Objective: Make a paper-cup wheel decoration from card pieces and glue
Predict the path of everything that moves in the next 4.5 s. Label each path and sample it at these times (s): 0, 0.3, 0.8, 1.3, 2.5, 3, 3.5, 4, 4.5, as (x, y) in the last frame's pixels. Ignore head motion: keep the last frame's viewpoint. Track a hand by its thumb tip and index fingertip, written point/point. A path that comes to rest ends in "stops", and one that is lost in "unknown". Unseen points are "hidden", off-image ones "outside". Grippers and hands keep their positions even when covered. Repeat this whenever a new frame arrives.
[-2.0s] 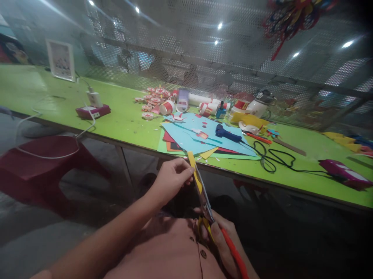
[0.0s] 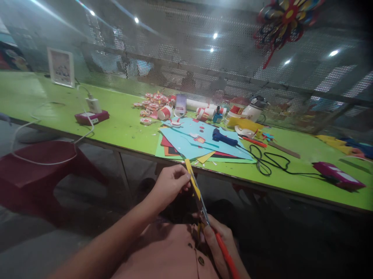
scissors with red and yellow handles: (207, 222) (206, 222) (207, 223) (207, 223) (208, 222) (208, 222) (209, 223) (219, 200) (214, 192)
yellow card strip: (192, 178) (192, 179) (194, 182) (194, 185) (193, 190) (193, 192) (192, 195) (193, 188) (192, 185)
left hand: (194, 175)/(190, 181) (191, 172)/(188, 180) (194, 172)/(189, 181) (194, 174)/(188, 180) (193, 179)/(188, 185) (193, 180)/(189, 185) (192, 183)/(188, 188) (191, 174)/(187, 183) (189, 175)/(186, 182)
right hand: (203, 223)/(192, 218) (202, 225)/(193, 220) (203, 224)/(193, 218) (203, 224)/(194, 217) (204, 224)/(194, 217) (204, 223)/(194, 216) (204, 226)/(195, 219) (210, 202)/(206, 195) (204, 200)/(198, 188)

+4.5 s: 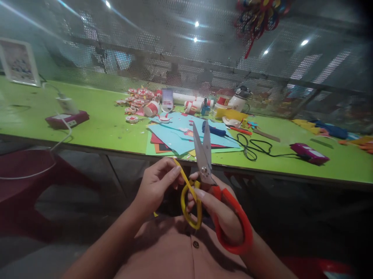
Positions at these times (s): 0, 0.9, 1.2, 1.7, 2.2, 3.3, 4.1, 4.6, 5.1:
scissors with red and yellow handles: (207, 183) (206, 181) (210, 182) (213, 183) (211, 186) (207, 186) (203, 140) (200, 139) (200, 139)
yellow card strip: (186, 179) (186, 178) (188, 179) (192, 180) (191, 180) (186, 179) (175, 169) (183, 168) (197, 164)
left hand: (182, 170)/(179, 177) (195, 178)/(192, 181) (197, 182)/(198, 184) (198, 184)/(200, 185) (194, 178)/(198, 178) (190, 178)/(194, 184) (179, 167)/(178, 162) (185, 166)/(180, 170) (189, 170)/(191, 167)
right hand: (198, 191)/(192, 181) (195, 191)/(190, 178) (201, 193)/(196, 180) (204, 192)/(200, 180) (202, 195)/(195, 182) (197, 194)/(192, 183) (202, 141)/(203, 134) (192, 177)/(178, 174) (198, 169)/(203, 176)

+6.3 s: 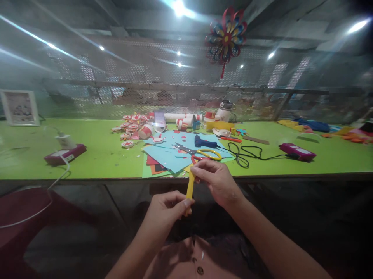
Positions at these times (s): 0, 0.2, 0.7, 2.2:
yellow card strip: (191, 186) (190, 186) (186, 191) (184, 154)
left hand: (194, 200)/(194, 208) (191, 208)/(191, 218) (186, 179)/(192, 186) (170, 157)/(177, 144)
right hand: (192, 170)/(194, 173) (193, 165)/(194, 169) (188, 168)/(190, 171) (183, 138)/(185, 144)

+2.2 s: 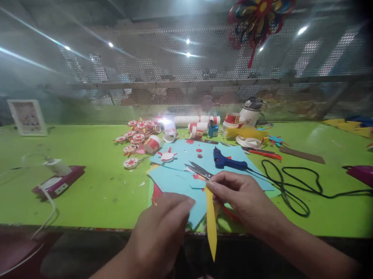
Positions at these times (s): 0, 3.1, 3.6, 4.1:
yellow card strip: (211, 221) hidden hidden (184, 193)
blue and black marker: (211, 126) (219, 118) (217, 119) (220, 130)
right hand: (206, 185)/(209, 192) (219, 108)/(220, 112) (215, 111)/(216, 113) (225, 115)/(227, 122)

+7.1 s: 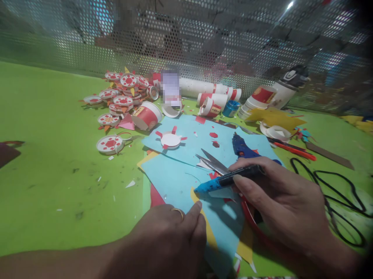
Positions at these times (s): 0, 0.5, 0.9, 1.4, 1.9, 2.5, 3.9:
blue and black marker: (228, 180) (228, 180) (226, 179) (241, 191) (229, 185) (228, 185) (259, 186)
left hand: (197, 244)/(202, 217) (197, 244)/(204, 216) (196, 245)/(202, 218) (201, 242)/(201, 220) (199, 242)/(203, 216) (198, 241)/(202, 223) (208, 247)/(202, 216)
right hand: (235, 178)/(232, 175) (233, 180)/(231, 176) (233, 176)/(231, 176) (250, 190)/(247, 183) (238, 185)/(233, 178) (237, 186)/(231, 178) (274, 180)/(266, 178)

